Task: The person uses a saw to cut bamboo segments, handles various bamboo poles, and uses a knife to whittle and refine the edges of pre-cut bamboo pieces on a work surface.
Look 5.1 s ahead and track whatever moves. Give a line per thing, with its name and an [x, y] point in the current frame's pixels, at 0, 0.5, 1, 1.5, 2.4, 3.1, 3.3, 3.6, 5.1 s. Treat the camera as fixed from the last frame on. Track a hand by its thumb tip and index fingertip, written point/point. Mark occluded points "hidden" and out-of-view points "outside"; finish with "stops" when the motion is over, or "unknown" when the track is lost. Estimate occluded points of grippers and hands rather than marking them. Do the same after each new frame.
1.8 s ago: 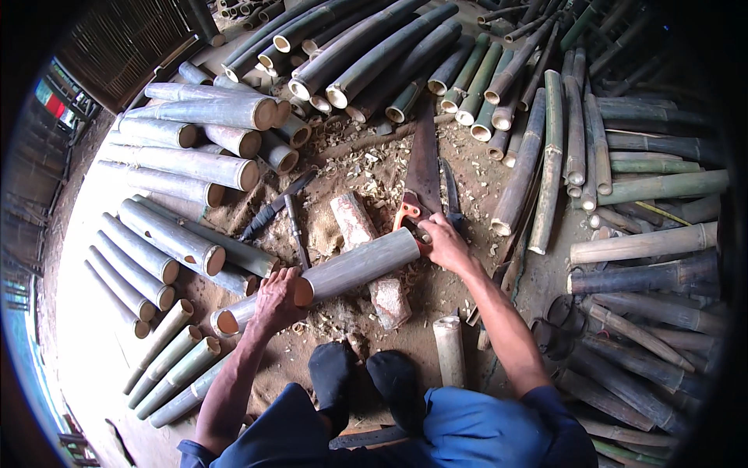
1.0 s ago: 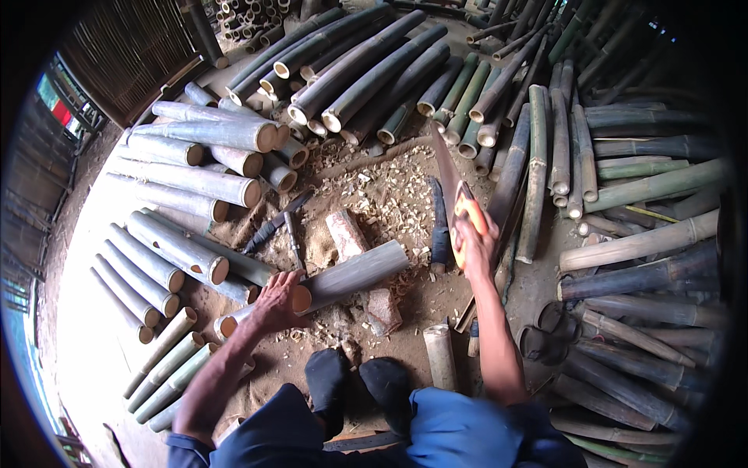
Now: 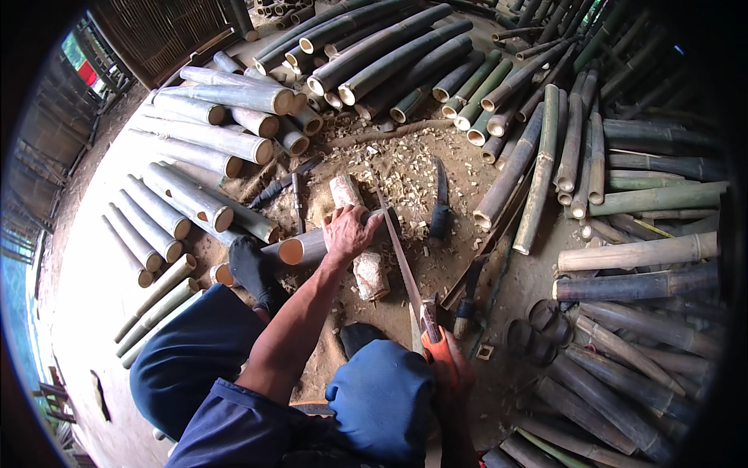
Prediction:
hand saw with orange handle: [411, 287] [393, 228] [399, 248] [411, 283] [416, 295] [404, 247] [405, 281] [399, 226] [399, 258]
left hand: [382, 217]/[366, 213] [383, 218]/[365, 214] [379, 249]/[367, 212] [378, 249]/[371, 213] [379, 248]/[370, 212] [378, 248]/[368, 213] [373, 245]/[366, 211] [382, 246]/[372, 209] [370, 247]/[364, 212]
right hand: [441, 360]/[445, 333] [412, 285]/[421, 262] [421, 313]/[425, 292] [420, 321]/[420, 308] [421, 328]/[424, 314] [413, 290]/[421, 264] [422, 328]/[426, 312] [406, 256]/[414, 234] [408, 307]/[415, 284]

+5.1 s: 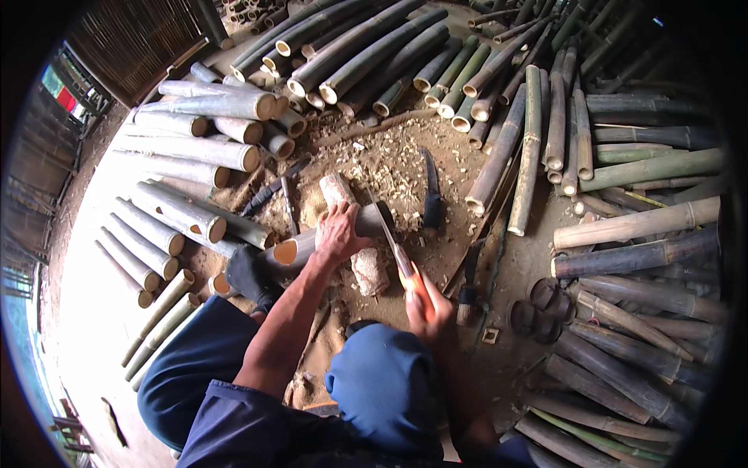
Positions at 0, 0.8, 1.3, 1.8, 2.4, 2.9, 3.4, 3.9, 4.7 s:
hand saw with orange handle: [399, 252] [410, 280] [402, 266] [399, 250] [397, 251] [396, 252] [400, 259] [404, 270] [397, 252]
right hand: [412, 300]/[416, 277] [431, 333]/[431, 320] [415, 315]/[420, 299] [411, 296]/[416, 289] [407, 295]/[411, 285] [409, 298]/[414, 287] [411, 302]/[416, 293] [414, 314]/[418, 307] [402, 288]/[407, 281]

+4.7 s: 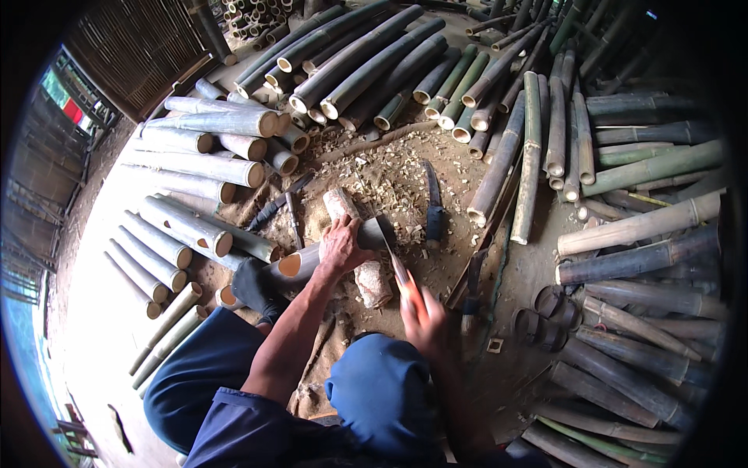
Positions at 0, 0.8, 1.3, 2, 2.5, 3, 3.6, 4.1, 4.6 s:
hand saw with orange handle: [397, 264] [424, 320] [426, 318] [406, 268] [407, 266] [415, 284] [432, 326] stops
right hand: [404, 300]/[408, 292] [436, 353]/[430, 359] [421, 350]/[423, 337] [407, 318]/[412, 308] [411, 321]/[413, 312] [419, 335]/[420, 324] [420, 346]/[424, 336] [438, 401]/[443, 386] [436, 400]/[445, 379]

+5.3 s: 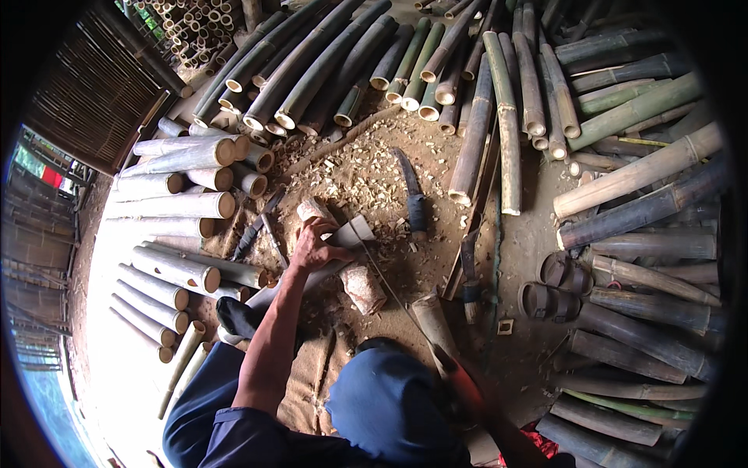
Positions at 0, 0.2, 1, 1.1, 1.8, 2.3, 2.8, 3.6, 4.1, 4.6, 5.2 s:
hand saw with orange handle: [416, 324] [382, 239] [561, 283] [549, 287] [471, 254] stops
short bamboo ring offcut: hidden hidden [386, 206] [386, 206] [386, 206] [244, 42] hidden hidden hidden hidden hidden
broad knife with black-banded wooden handle: [470, 277] [470, 277] [470, 277] [470, 277] [470, 277] [470, 277] [470, 277] [511, 283] [505, 289] stops
long split bamboo slat: [473, 213] [473, 213] [473, 213] [473, 213] [473, 213] [473, 213] [473, 213] [473, 213] [473, 213] [508, 180] [528, 119]
left hand: [348, 257]/[337, 228] [355, 257]/[344, 228] [307, 255]/[292, 222] [291, 252]/[279, 223] [376, 381]/[388, 355] [379, 349]/[384, 331] [298, 302]/[278, 261] unknown
right hand: [443, 374]/[445, 356] [402, 289]/[410, 264] [507, 310]/[533, 279] [499, 320]/[517, 287] [417, 227]/[402, 188] [317, 59]/[336, 46] [396, 314]/[406, 302] [495, 304]/[515, 299] [455, 266]/[492, 245] [519, 235]/[510, 222] [533, 185]/[554, 170]

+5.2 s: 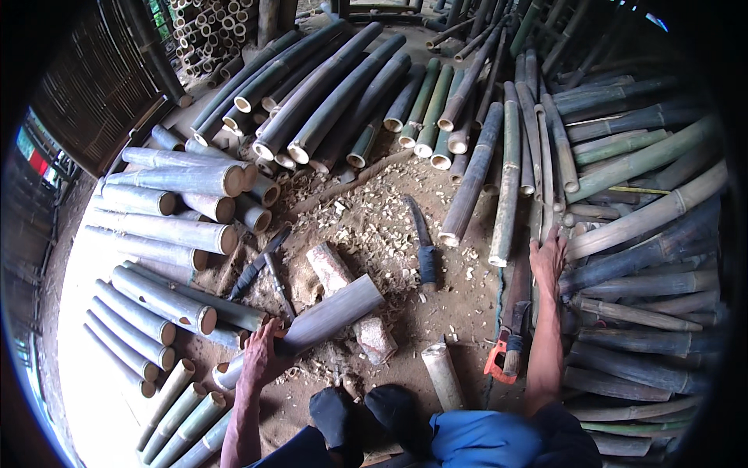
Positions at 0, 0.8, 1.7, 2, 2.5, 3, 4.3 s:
grey bamboo tube with cut notches: [302, 331] [302, 337] [336, 340] [342, 353] [341, 348] [355, 276] [501, 191]
pale wooden log block: [351, 304] [405, 239] [397, 153] stops
curved knife with blue-wrapped handle: [424, 245] [424, 245] [424, 245] [436, 248] [487, 265] [474, 276] [474, 276]
long split bamboo slat: [547, 181] [530, 199] stops
left hand: [292, 360]/[275, 323] [287, 375]/[275, 340] [333, 363]/[316, 335] [335, 374]/[325, 344] [329, 373]/[324, 341] [365, 328]/[328, 292] [369, 406]/[361, 401]
right hand: [538, 239]/[558, 225] [415, 300]/[444, 253] [437, 272]/[450, 272] [433, 271]/[450, 256] [478, 284]/[487, 287] [386, 347]/[403, 321] [371, 406]/[372, 411]

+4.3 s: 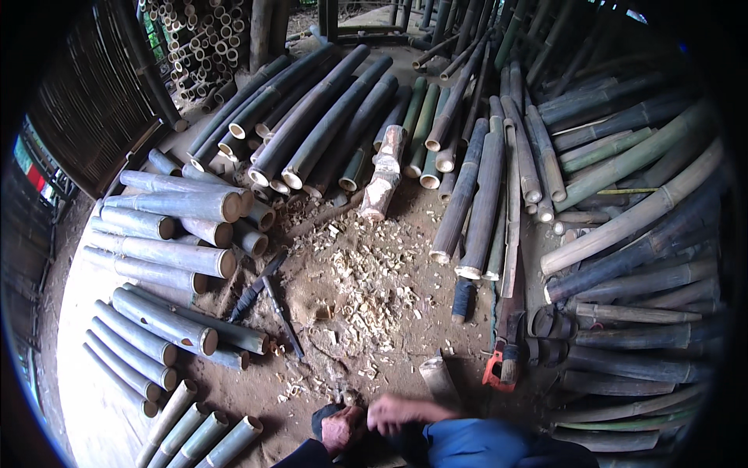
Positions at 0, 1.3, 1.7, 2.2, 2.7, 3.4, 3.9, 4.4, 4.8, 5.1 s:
pale wooden log block: [383, 174] [383, 174] [383, 174] [383, 174] [383, 174] [389, 170] [362, 245] [390, 212] [369, 210] [369, 210]
long dark grey bamboo pole: [351, 133] [351, 133] [351, 133] [336, 137] [379, 130] [230, 266] [292, 315] [308, 338] [308, 358] [316, 365]
left hand: [368, 421]/[360, 417] [358, 407]/[353, 403] [369, 416]/[363, 410] [368, 423]/[363, 412] [363, 413]/[363, 409] [283, 324]/[275, 307] [310, 379]/[284, 346] [310, 385]/[291, 352] [299, 390]/[291, 360] [321, 380]/[320, 350]
right hand: [369, 421]/[371, 425] [357, 370]/[358, 376] [347, 197]/[357, 195] [328, 181]/[341, 180] [406, 140]/[391, 150] [375, 189]/[412, 186] [372, 281]/[389, 256] [403, 247]/[414, 230] [480, 258]/[489, 251] [517, 232]/[521, 227]

